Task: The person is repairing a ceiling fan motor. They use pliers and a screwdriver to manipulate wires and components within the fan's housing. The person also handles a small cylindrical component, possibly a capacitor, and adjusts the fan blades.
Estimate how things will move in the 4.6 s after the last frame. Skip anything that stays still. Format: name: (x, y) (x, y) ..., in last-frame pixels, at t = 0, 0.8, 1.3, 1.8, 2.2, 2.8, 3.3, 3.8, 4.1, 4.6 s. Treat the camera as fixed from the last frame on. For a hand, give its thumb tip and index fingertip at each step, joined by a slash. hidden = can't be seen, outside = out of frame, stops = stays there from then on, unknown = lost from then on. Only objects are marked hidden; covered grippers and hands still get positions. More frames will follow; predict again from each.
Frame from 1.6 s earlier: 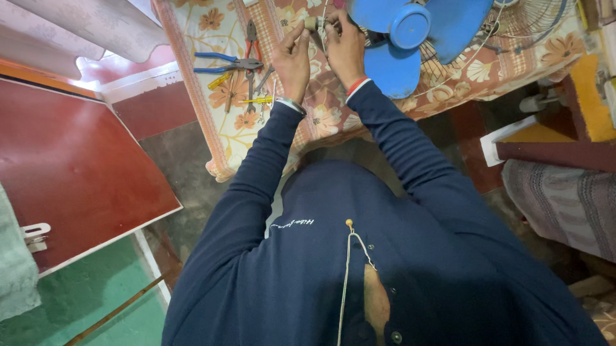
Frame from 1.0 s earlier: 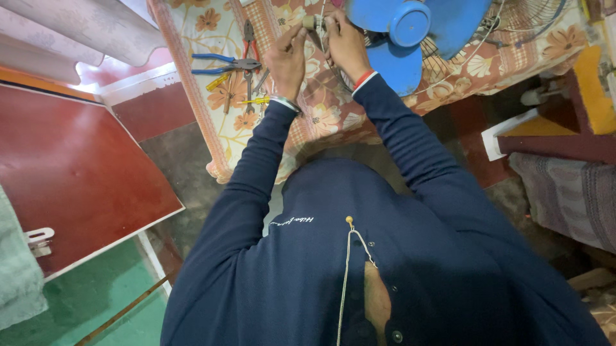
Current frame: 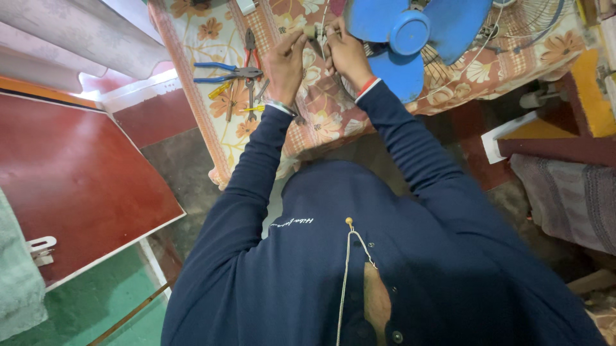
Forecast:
table fan with blue blades: (409, 32) (411, 33) (414, 34) (413, 46) stops
small round metal cap: (309, 32) (311, 32) (313, 33) (298, 74) (288, 78) (301, 90) stops
left hand: (304, 37)/(301, 30) (306, 39)/(303, 32) (308, 39)/(303, 33) (296, 76)/(290, 69) (285, 72)/(267, 51) (237, 106)/(228, 96) (254, 94)/(254, 89) (262, 87)/(261, 82) (272, 83)/(268, 80) (310, 94)/(310, 90)
right hand: (329, 30)/(327, 33) (335, 24)/(326, 39) (331, 31)/(330, 25) (320, 66)/(325, 70) (305, 113)/(311, 108) (305, 122)/(300, 112) (315, 133)/(314, 127) (406, 127)/(406, 122) (430, 133)/(427, 132) (381, 144)/(379, 138)

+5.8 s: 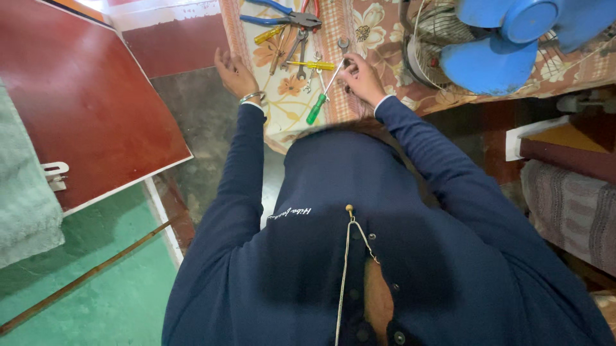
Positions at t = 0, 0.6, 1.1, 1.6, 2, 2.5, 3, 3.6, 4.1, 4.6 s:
table fan with blue blades: (527, 20) (527, 20) (474, 20) outside (422, 2) (482, 10) stops
flat dark metal tool: hidden hidden hidden (462, 29) (445, 24) (413, 15) outside (387, 23) (390, 31) (380, 17)
left hand: (234, 55)/(219, 48) (331, 22)/outside outside outside (281, 5)/outside outside outside (370, 27)/(376, 22) (388, 48)/(386, 31) (379, 43)/(379, 34)
right hand: (341, 73)/(344, 56) (406, 108)/(399, 100) (529, 52)/(516, 38) (442, 34)/(449, 33) (421, 57)/(434, 62) (456, 88)/(452, 90) (360, 6)/outside (400, 21)/(396, 15) (399, 14)/(388, 25) (382, 13)/(383, 26)

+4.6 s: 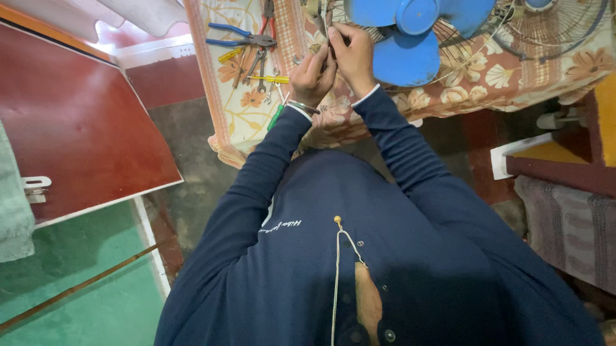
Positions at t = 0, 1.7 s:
flat dark metal tool: (328, 31) (351, 38)
left hand: (330, 55)/(327, 46) outside/(331, 8)
right hand: (331, 28)/(335, 40) (343, 31)/(339, 29)

